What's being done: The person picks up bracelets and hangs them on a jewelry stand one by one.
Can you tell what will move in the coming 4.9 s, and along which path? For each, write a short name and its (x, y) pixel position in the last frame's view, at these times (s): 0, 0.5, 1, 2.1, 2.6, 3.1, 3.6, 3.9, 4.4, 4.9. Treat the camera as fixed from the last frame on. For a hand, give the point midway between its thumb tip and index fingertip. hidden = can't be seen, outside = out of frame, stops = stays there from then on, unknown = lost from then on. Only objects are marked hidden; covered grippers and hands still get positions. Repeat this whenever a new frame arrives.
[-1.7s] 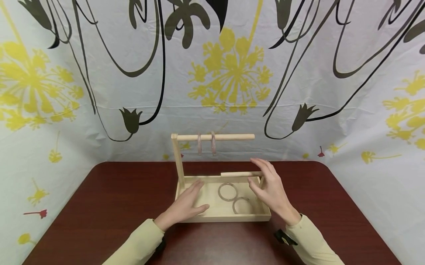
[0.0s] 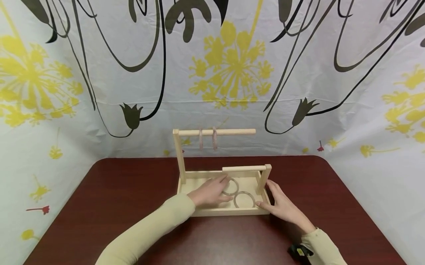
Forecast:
pale pink bangle bracelet: (229, 187) (229, 187) (229, 187) (225, 189) (221, 190) (218, 189) (219, 191) (218, 192) (214, 194) (214, 194)
left hand: (236, 187) (238, 186) (239, 185) (227, 193) (220, 193) (220, 191) (225, 191) (225, 193) (220, 196) (219, 195)

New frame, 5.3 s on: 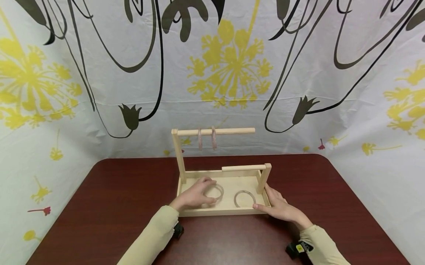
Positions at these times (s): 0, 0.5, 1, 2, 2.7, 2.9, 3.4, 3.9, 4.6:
pale pink bangle bracelet: (213, 194) (212, 188) (211, 182) (219, 174) (227, 174) (229, 174) (232, 172) (235, 171) (243, 171)
left hand: (220, 191) (219, 187) (218, 182) (225, 173) (233, 173) (235, 172) (237, 171) (240, 170) (247, 170)

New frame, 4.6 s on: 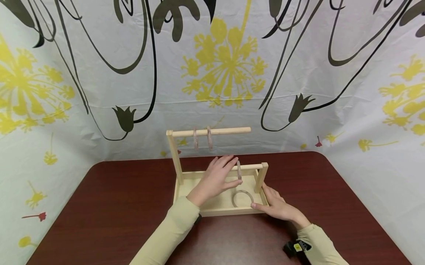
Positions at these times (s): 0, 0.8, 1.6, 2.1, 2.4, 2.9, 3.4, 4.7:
pale pink bangle bracelet: (239, 171) (246, 171) (251, 171) stops
left hand: (243, 170) (251, 169) (255, 169) (255, 170) (255, 169) (249, 166) (232, 166) (237, 202)

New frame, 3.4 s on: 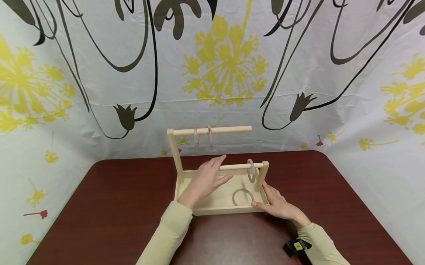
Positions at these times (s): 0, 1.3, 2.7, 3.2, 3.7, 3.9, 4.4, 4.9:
pale pink bangle bracelet: (243, 198) (243, 198) (225, 196) (217, 195) (217, 194) (217, 194) (215, 194) (213, 193)
left hand: (233, 165) (238, 201) (223, 205) (216, 199) (222, 191) (223, 191) (222, 192) (220, 193)

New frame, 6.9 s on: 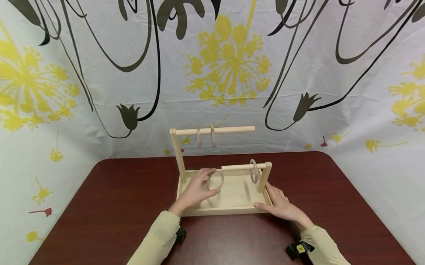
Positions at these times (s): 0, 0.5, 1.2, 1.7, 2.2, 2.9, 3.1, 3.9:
pale pink bangle bracelet: (214, 180) (217, 178) (215, 175) (216, 173) (222, 175) (230, 172) (233, 172) (239, 171)
left hand: (222, 180) (224, 177) (221, 174) (222, 171) (229, 171) (237, 169) (239, 169) (245, 168)

